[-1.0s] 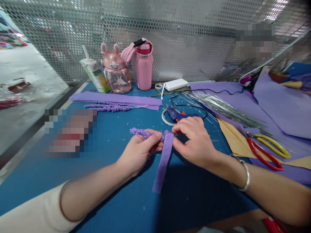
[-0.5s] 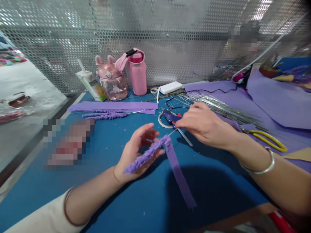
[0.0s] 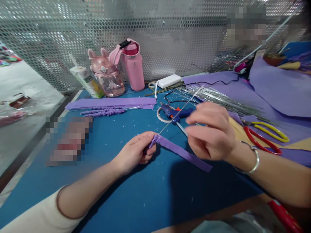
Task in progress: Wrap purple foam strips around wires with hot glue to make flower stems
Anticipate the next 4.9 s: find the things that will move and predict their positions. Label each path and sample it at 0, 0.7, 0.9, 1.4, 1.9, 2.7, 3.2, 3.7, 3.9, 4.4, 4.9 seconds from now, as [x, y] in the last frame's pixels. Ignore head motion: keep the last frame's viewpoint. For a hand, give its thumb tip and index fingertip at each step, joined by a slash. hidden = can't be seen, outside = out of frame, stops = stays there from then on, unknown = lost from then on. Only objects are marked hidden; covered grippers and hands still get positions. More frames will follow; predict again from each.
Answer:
wire stem wrapped with purple foam strip: [157, 138] [158, 137] [158, 137] [157, 135] [156, 141] [159, 147] [153, 129] [152, 140] [151, 140] [157, 141] [157, 141]
blue hot glue gun: [174, 113] [174, 113] [174, 113] [174, 113] [174, 113] [174, 113] [174, 113] [174, 113] [170, 113] [174, 112] [187, 97]
left hand: [156, 133]/[157, 143] [158, 138]/[157, 138] [156, 141]/[158, 138] [153, 142]/[155, 133] [151, 130]/[163, 137] [161, 144]/[163, 150] [146, 125]/[147, 121] [148, 133]/[152, 131] [144, 130]/[149, 127] [163, 129]/[167, 121] [155, 121]/[157, 115]
right hand: [185, 131]/[174, 132] [165, 139]/[160, 140] [165, 138]/[161, 140] [168, 131]/[160, 132] [169, 131]/[165, 132] [167, 135]/[166, 143] [165, 129]/[160, 122] [208, 171]/[226, 175] [185, 111]/[178, 109] [180, 115]/[174, 109] [192, 104]/[188, 110]

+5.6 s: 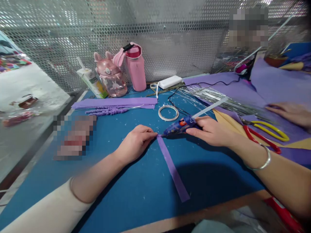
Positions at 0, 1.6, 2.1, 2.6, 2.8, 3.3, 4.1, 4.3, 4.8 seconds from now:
blue hot glue gun: [182, 126] [231, 82] [168, 113] [170, 113] stops
left hand: [155, 138]/[159, 136] [154, 138]/[160, 135] [154, 139]/[160, 136] [152, 136]/[154, 133] [152, 139]/[156, 134] [152, 130]/[155, 142] [158, 139]/[160, 137] [156, 142]/[159, 136] [158, 145]/[161, 137]
right hand: [186, 130]/[184, 130] [235, 91]/[219, 99] [178, 115]/[167, 109] [169, 137]/[162, 131] [171, 134]/[168, 135] [178, 138]/[170, 135] [166, 140]/[159, 144] [166, 141]/[159, 144] [170, 129]/[166, 129]

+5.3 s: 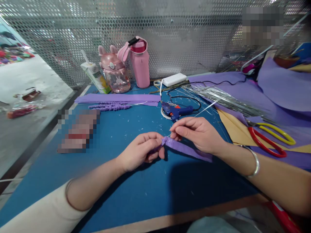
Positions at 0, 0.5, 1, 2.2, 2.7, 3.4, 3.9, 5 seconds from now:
wire stem wrapped with purple foam strip: [167, 140] [168, 144] [170, 147] [167, 146] [168, 145] [167, 139] [168, 142] [167, 148]
left hand: [165, 140]/[165, 147] [168, 142]/[165, 150] [166, 149]/[167, 152] [167, 145]/[166, 146] [168, 143]/[165, 147] [163, 137]/[163, 145] [167, 141]/[167, 145] [168, 145]/[169, 154]
right hand: [176, 129]/[170, 129] [170, 145]/[168, 144] [171, 148]/[170, 145] [170, 135]/[170, 145] [171, 134]/[172, 146] [168, 140]/[167, 139] [168, 143]/[170, 140] [171, 141]/[173, 146]

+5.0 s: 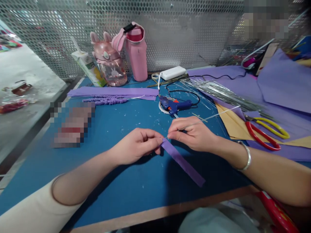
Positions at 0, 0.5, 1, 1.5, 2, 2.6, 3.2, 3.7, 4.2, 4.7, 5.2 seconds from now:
wire stem wrapped with purple foam strip: [165, 142] [166, 139] [165, 130] [172, 112] [150, 121] [160, 129] [163, 129] [164, 128] [164, 141] [160, 133] [160, 130]
left hand: [166, 140]/[166, 148] [165, 138]/[166, 143] [136, 110]/[136, 126] [169, 160]/[163, 160] [145, 111]/[145, 120] [154, 121]/[153, 127] [159, 128]/[157, 131] [151, 136]/[154, 111] [151, 133]/[157, 125] [143, 123]/[149, 120] [148, 127]/[153, 126]
right hand: [168, 135]/[170, 140] [170, 131]/[170, 138] [171, 121]/[174, 132] [184, 100]/[179, 113] [170, 156]/[176, 166] [165, 132]/[166, 133] [166, 128]/[166, 131] [175, 135]/[172, 139] [176, 143]/[173, 139] [185, 112]/[173, 102] [179, 107]/[176, 101]

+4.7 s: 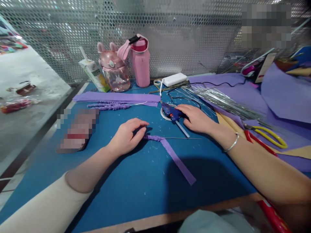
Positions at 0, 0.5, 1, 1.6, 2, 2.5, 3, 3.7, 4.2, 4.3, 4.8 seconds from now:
blue hot glue gun: [173, 113] [178, 113] [189, 101] [188, 133] [186, 134] [185, 134] [185, 133] [186, 133] [193, 115] [189, 111] [175, 97]
thin white tape ring: [168, 114] [165, 117] [162, 113] stops
left hand: [146, 130]/[152, 126] [151, 134]/[155, 133] [162, 127]/[166, 122] [154, 135]/[158, 135] [153, 136]/[158, 135] [153, 136]/[159, 135] [153, 136]/[158, 135] [153, 136]/[159, 135] [154, 135]/[159, 133] [154, 135]/[160, 131] [155, 136]/[160, 136]
right hand: [186, 119]/[175, 109] [180, 114]/[178, 108] [184, 106]/[184, 104] [191, 138]/[185, 130] [189, 138]/[182, 129] [189, 139]/[182, 131] [190, 138]/[183, 131] [190, 138]/[184, 130] [195, 123]/[193, 120] [192, 117]/[190, 114] [173, 102]/[176, 97]

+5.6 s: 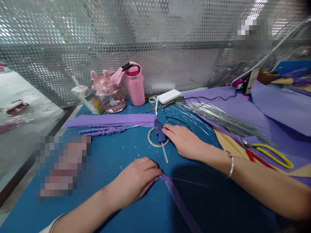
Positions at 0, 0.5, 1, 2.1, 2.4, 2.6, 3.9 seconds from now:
wire stem wrapped with purple foam strip: [165, 178] [164, 173] [164, 180] [166, 181] [166, 182] [168, 182] [169, 186]
blue hot glue gun: [160, 131] [167, 135] stops
left hand: [159, 179]/[166, 178] [157, 174]/[160, 162] [161, 182]/[162, 194] [161, 188]/[165, 177] [161, 189]/[163, 178] [161, 192]/[165, 180] [167, 184]/[168, 185]
right hand: [177, 141]/[163, 131] [182, 163]/[175, 165] [184, 177]/[176, 176] [171, 188]/[167, 190] [170, 190]/[164, 189] [174, 179]/[171, 178] [172, 192]/[172, 196]

